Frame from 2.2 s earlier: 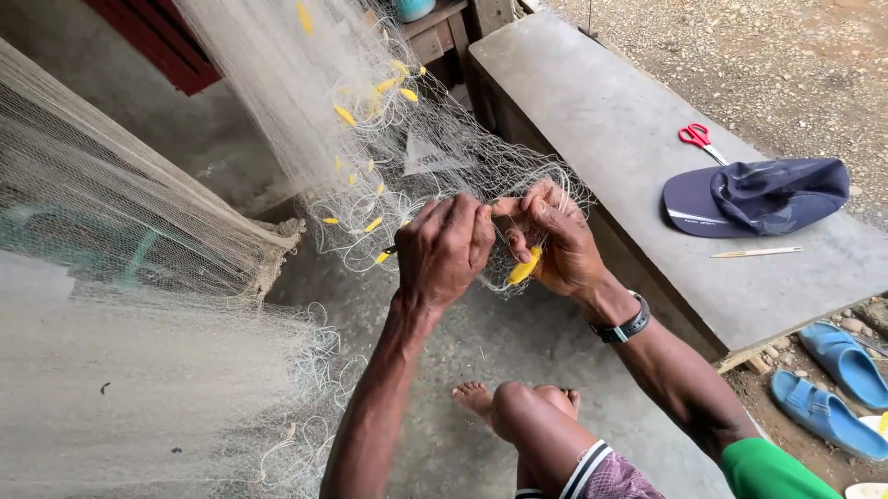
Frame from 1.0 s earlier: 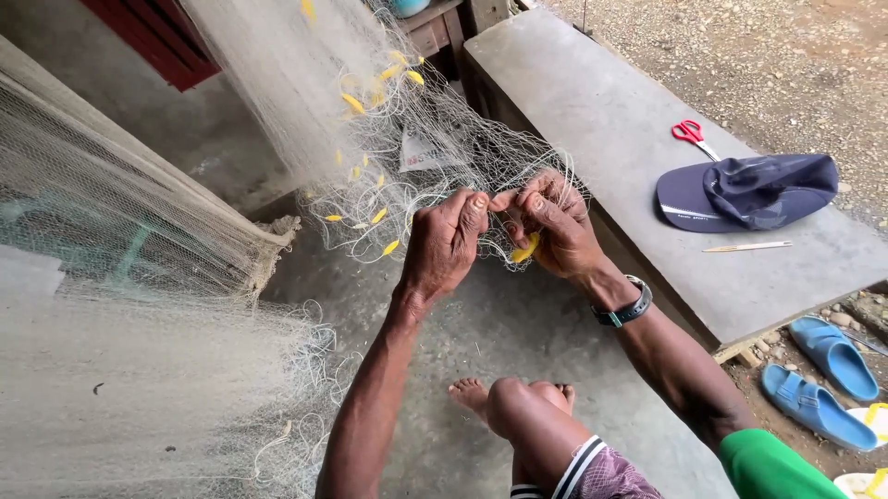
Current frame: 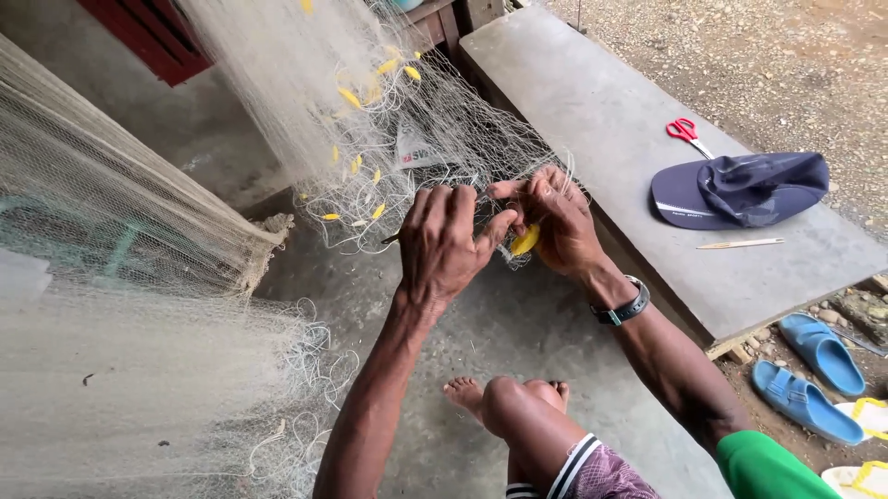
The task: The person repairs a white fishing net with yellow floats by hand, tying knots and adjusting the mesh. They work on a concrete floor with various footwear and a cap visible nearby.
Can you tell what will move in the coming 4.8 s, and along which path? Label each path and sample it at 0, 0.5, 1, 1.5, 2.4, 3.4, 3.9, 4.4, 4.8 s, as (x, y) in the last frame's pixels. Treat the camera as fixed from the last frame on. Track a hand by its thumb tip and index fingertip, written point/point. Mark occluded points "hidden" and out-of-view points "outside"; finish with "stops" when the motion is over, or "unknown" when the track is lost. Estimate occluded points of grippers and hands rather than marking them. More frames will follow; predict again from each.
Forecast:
white fishing net with yellow floats: (393, 128) (393, 131) (397, 127) (394, 131) (402, 205) (444, 227) (457, 230) (410, 248) (397, 264)
thin metal blade: (394, 237) (448, 261) (490, 280) (524, 295) (472, 438) (482, 432) (478, 448) (515, 457) (472, 481)
left hand: (514, 216)/(468, 208) (477, 195)/(480, 210) (495, 217)/(483, 255) (473, 254)/(506, 244) (462, 417)/(458, 421) (495, 415)/(501, 412) (462, 428)/(458, 424) (505, 435)/(499, 429) (455, 461)/(450, 457)
right hand: (541, 179)/(534, 188) (534, 187)/(530, 194) (539, 182)/(536, 186) (565, 173)/(556, 166) (644, 225)/(638, 218) (698, 248)/(692, 237) (681, 274)/(671, 265) (574, 295)/(522, 318) (470, 301)/(446, 313)

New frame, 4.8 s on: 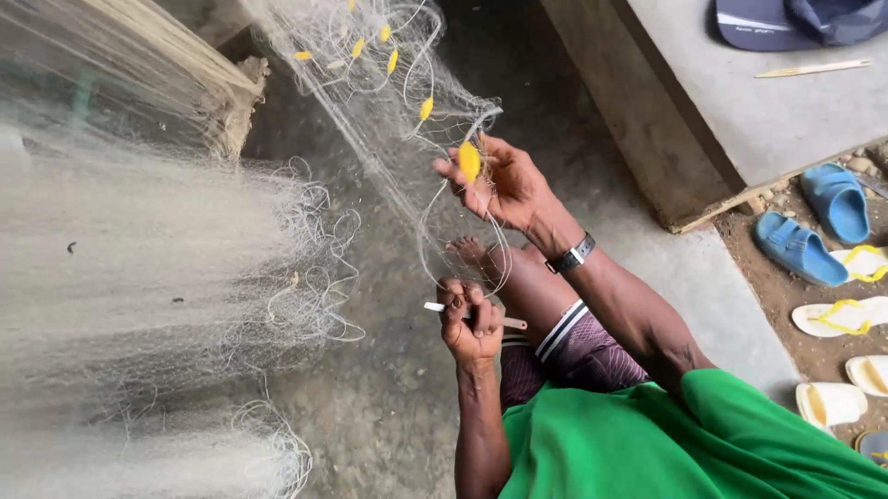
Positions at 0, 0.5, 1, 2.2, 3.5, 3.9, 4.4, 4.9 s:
white fishing net with yellow floats: (388, 90) (422, 107) (482, 79) (446, 44) (387, 70) (402, 46) outside outside
thin metal blade: (476, 316) (417, 287) (539, 235) (556, 244) (495, 292) (493, 283) hidden hidden
left hand: (460, 300)/(455, 296) (400, 267)/(398, 272) (582, 210)/(579, 197) (568, 215)/(572, 217) (514, 267)/(519, 256) (514, 257)/(520, 245) (513, 251)/(529, 252) (623, 157)/(587, 142)
right hand: (478, 136)/(449, 151) (590, 159)/(593, 173) (617, 164)/(615, 179) (812, 55)/(756, 73) (558, 125)/(514, 141) (561, 119)/(551, 128) (698, 76)/(688, 86) (649, 112)/(630, 122)

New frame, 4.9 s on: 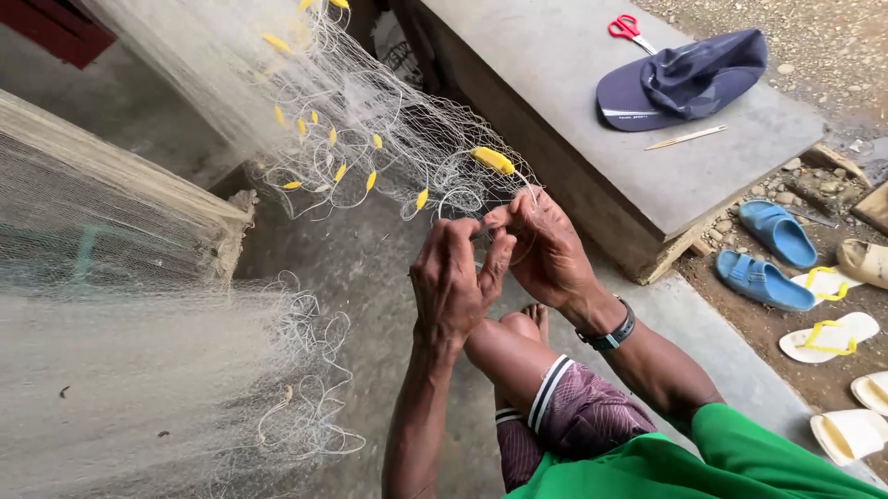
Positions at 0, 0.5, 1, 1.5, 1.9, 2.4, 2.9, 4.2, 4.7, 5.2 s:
white fishing net with yellow floats: (354, 118) (349, 129) (343, 135) (340, 140) (354, 127) (370, 118) (344, 130) (367, 198) (369, 187) (371, 183)
thin metal blade: hidden hidden hidden (440, 244) (429, 257) (418, 272) (488, 202) (447, 366) (449, 347) (462, 337)
left hand: (508, 234)/(481, 228) (472, 229)/(472, 238) (464, 234)/(474, 256) (483, 247)/(450, 248) (490, 235)/(469, 237) (517, 225)/(494, 232) (502, 212)/(504, 246) (432, 348)/(431, 347) (449, 327)/(447, 326) (456, 319)/(451, 318)
right hand: (525, 199)/(516, 208) (517, 206)/(508, 213) (485, 235)/(502, 224) (495, 219)/(503, 213) (520, 211)/(532, 201) (521, 223)/(532, 215) (516, 226)/(528, 208) (524, 182)/(517, 176) (511, 203)/(503, 199) (496, 170)/(493, 186)

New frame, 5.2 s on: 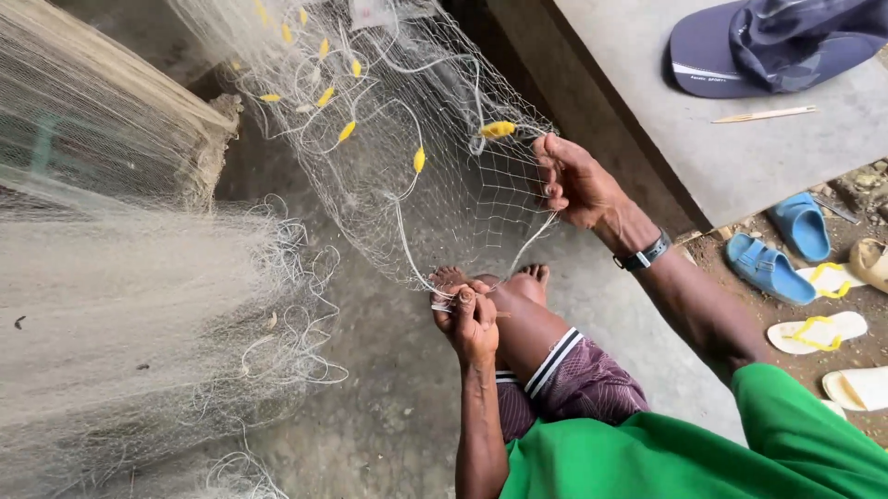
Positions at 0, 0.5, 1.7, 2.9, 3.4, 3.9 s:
white fishing net with yellow floats: (388, 125) (397, 86) outside (376, 96) (369, 61) (358, 107)
thin metal blade: (469, 310) (472, 279) (746, 159) stops
wooden netting needle: (764, 115) (764, 115) (765, 94) (524, 453) (460, 374) (392, 292)
left hand: (466, 293)/(461, 291) (487, 265)/(483, 264) (559, 163)/(562, 163) (511, 413)/(521, 412) (483, 384)/(500, 387) (374, 267)/(383, 256)
right hand: (545, 133)/(536, 151) (575, 137)/(564, 143) (639, 92)/(625, 95) (534, 209)/(526, 224) (579, 200)/(567, 212) (518, 185)/(509, 187)

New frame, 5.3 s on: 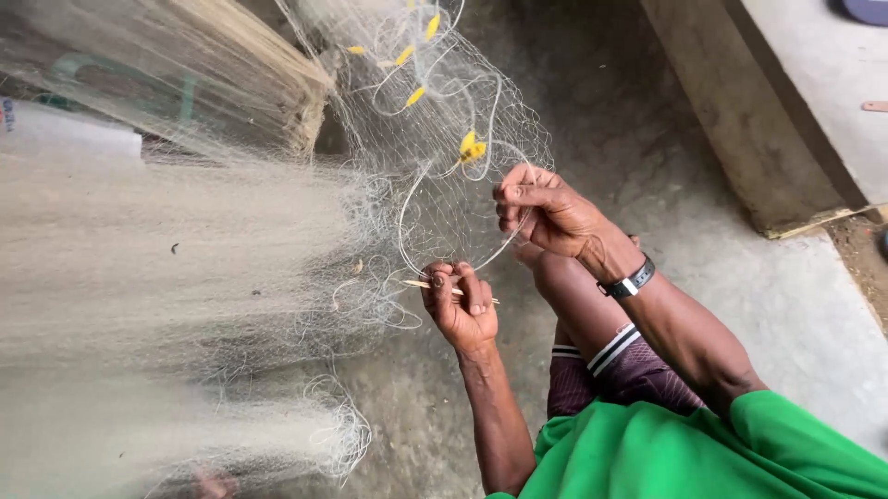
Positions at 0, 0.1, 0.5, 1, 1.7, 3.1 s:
white fishing net with yellow floats: (430, 118) (431, 113) (448, 104) (447, 78) (464, 9) outside
wooden netting needle: (451, 291) (458, 282) (471, 271) (473, 254) (565, 174) (581, 96)
left hand: (438, 275)/(445, 271) (443, 265)/(451, 261) (461, 255)/(469, 250) (466, 236)/(475, 235) (542, 181)/(556, 173) (568, 79)/(568, 69)
right hand: (505, 188)/(501, 186) (514, 185)/(514, 183) (547, 172)/(546, 174) (551, 173)/(550, 170) (627, 154)/(625, 150) (632, 156)/(634, 156)

